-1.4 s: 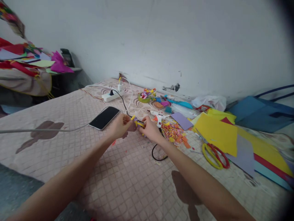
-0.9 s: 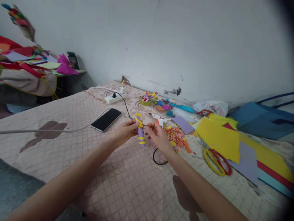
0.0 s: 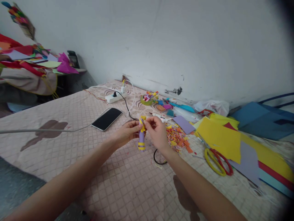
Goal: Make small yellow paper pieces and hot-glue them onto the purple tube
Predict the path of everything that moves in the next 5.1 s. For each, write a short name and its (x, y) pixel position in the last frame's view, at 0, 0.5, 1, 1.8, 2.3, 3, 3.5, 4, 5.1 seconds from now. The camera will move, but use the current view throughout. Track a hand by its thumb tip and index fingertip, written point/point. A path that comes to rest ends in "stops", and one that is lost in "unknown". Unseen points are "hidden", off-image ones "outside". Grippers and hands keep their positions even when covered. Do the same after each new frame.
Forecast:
right hand: (145, 122)/(146, 124) (161, 118)/(161, 119) (147, 123)/(146, 125) (147, 126)/(147, 129) (149, 123)/(147, 124) (154, 122)/(155, 124) (156, 123)/(153, 127) (147, 125)/(149, 129) (154, 122)/(153, 126)

